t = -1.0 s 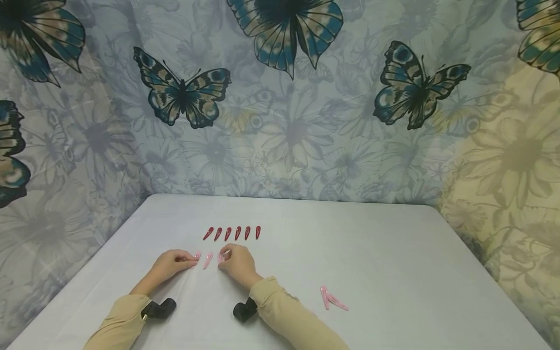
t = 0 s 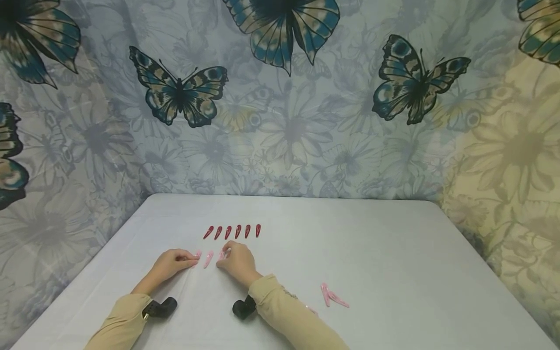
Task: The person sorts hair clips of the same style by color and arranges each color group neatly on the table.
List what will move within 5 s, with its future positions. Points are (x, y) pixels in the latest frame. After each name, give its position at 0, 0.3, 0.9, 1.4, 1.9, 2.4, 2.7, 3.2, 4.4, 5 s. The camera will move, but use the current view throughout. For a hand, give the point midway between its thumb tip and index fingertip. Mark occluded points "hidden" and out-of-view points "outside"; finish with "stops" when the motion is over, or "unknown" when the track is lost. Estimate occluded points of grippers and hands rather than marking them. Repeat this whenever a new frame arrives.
right hand: (228, 259) (227, 258) (228, 260) (231, 256) (248, 245) (272, 250) (286, 252) (308, 260) (313, 308) (317, 307)

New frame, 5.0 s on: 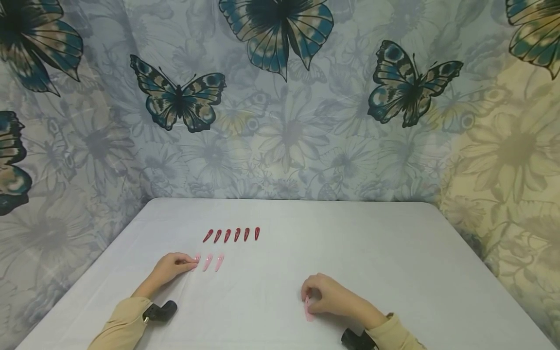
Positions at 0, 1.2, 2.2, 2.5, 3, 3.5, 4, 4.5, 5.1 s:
pink hair clip: (308, 309) (302, 301) (302, 292) (301, 291) (298, 282) (291, 272) (273, 265) (260, 263) (246, 263)
right hand: (314, 308) (307, 301) (307, 294) (307, 292) (304, 281) (295, 271) (278, 264) (266, 261) (251, 263)

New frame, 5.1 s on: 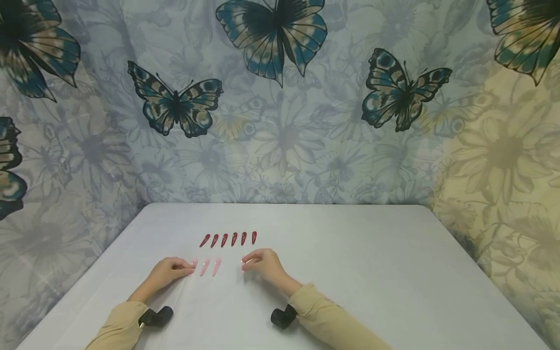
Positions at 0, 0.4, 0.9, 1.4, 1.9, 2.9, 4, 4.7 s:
pink hair clip: (243, 265) (236, 266) (232, 266) stops
right hand: (249, 266) (242, 266) (237, 264) (238, 260) (238, 262) (240, 260) (248, 261) (298, 263)

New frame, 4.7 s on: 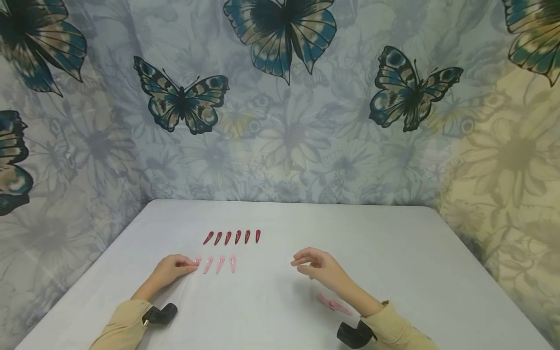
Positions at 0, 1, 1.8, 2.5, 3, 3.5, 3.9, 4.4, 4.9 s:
pink hair clip: (326, 301) (326, 301) (324, 300) (323, 300) (325, 293) (323, 293) (323, 298) (317, 288) (305, 276)
right hand: (303, 263) (328, 289) (327, 297) (327, 298) (328, 288) (328, 287) (328, 290) (323, 283) (312, 272)

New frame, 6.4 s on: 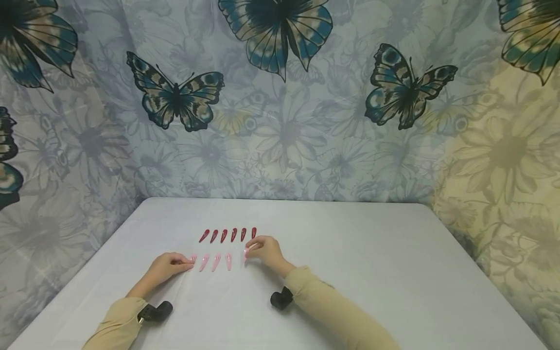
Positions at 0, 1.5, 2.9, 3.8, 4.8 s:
right hand: (253, 252) (246, 257) (245, 261) (247, 257) (283, 259)

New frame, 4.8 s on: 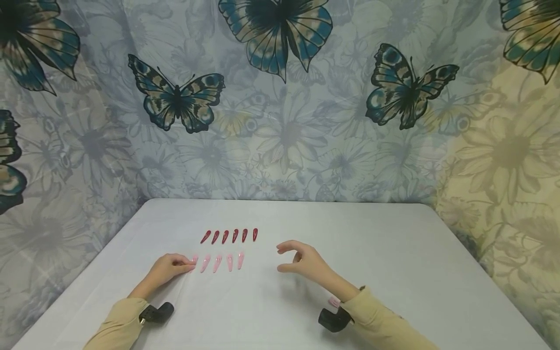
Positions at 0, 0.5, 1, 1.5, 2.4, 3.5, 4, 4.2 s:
right hand: (284, 260) (306, 268) (333, 279) (339, 293) (339, 306) (343, 298) (345, 294) (344, 293)

